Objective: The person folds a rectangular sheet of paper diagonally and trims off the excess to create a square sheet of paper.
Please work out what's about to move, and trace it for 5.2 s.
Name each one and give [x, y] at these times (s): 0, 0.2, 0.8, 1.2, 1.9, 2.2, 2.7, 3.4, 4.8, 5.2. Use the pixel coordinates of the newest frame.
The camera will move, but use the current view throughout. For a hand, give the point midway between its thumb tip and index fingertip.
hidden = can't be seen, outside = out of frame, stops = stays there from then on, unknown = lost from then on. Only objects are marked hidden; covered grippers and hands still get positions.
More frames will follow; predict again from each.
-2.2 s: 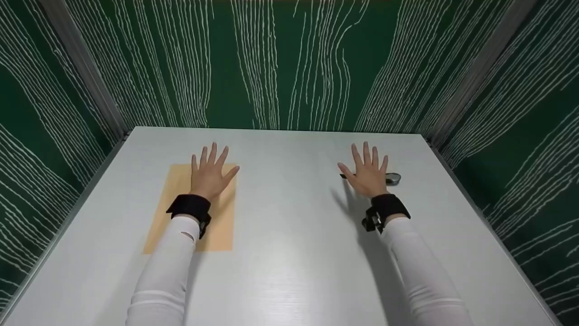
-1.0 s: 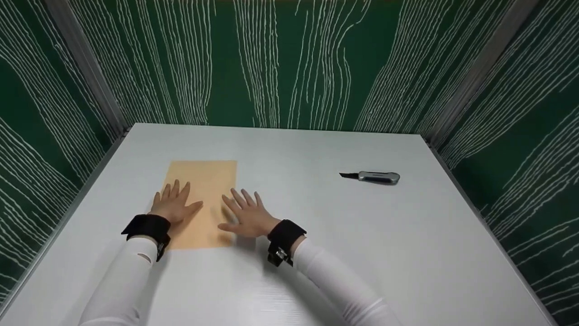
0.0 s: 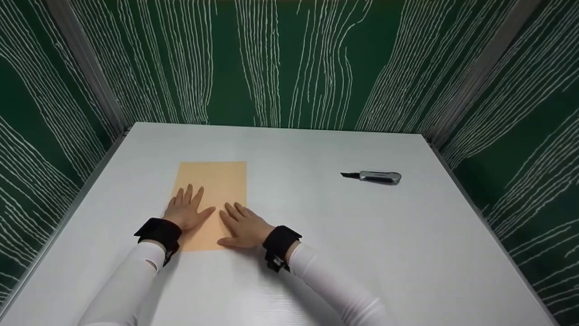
orange sheet of paper: [208, 204] [213, 206] [239, 216] [261, 223] [288, 225] [293, 224] [296, 224] [297, 223] hidden [297, 223]

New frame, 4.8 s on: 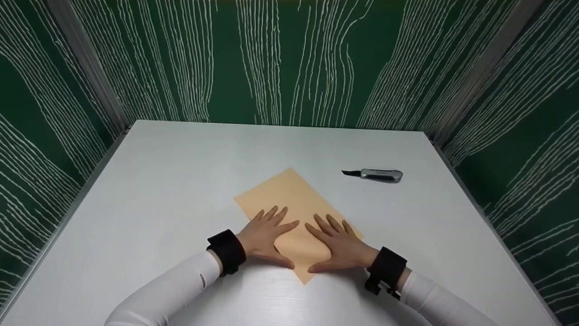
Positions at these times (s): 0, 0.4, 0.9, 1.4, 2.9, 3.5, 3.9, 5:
orange sheet of paper: hidden [298, 221] [298, 221] [298, 218] [296, 207] stops

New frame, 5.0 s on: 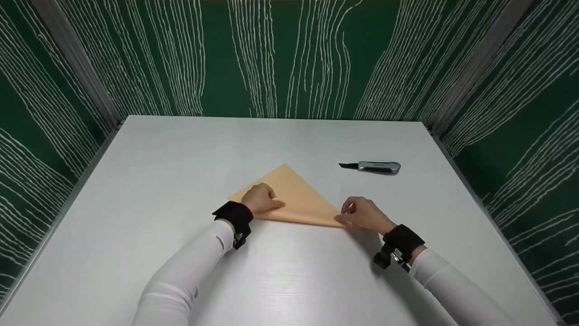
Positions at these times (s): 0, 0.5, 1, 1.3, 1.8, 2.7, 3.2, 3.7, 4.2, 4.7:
left hand: [289, 202] [288, 203] [288, 201] [287, 201] [291, 200] [300, 197] stops
right hand: [351, 215] [351, 215] [351, 215] [351, 215] [351, 215] [352, 215] [343, 212] [316, 220] [315, 229] [318, 231]

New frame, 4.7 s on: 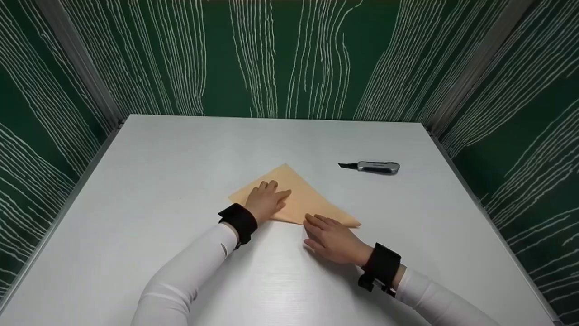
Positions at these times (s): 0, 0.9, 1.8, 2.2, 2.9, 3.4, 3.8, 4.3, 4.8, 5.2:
left hand: [300, 195] [312, 229] [312, 229] unknown
right hand: [317, 230] [317, 229] [325, 232] [340, 234] [362, 239] [364, 239] [358, 236] [323, 234] [318, 233] [319, 233]

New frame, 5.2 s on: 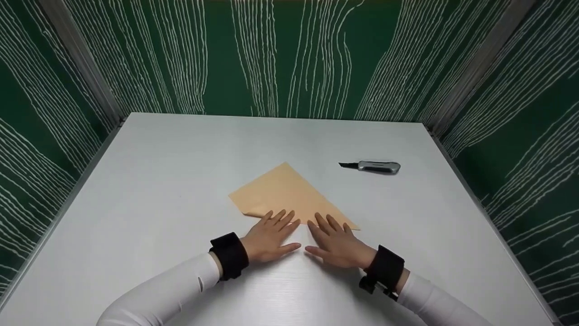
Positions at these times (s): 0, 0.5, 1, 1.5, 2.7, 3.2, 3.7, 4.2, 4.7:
left hand: [310, 231] [297, 229] [280, 226] [269, 225] [263, 227] [279, 225] [308, 229] [309, 223] [296, 209]

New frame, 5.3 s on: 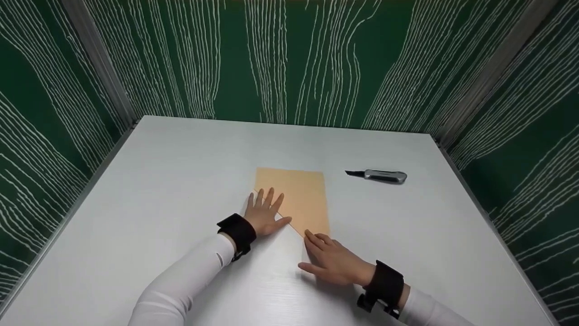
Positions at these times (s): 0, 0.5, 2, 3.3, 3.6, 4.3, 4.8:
orange sheet of paper: [299, 203] [300, 203] [298, 204] [299, 201] [299, 199] [297, 199] [297, 190]
right hand: [313, 248] [324, 234] unknown

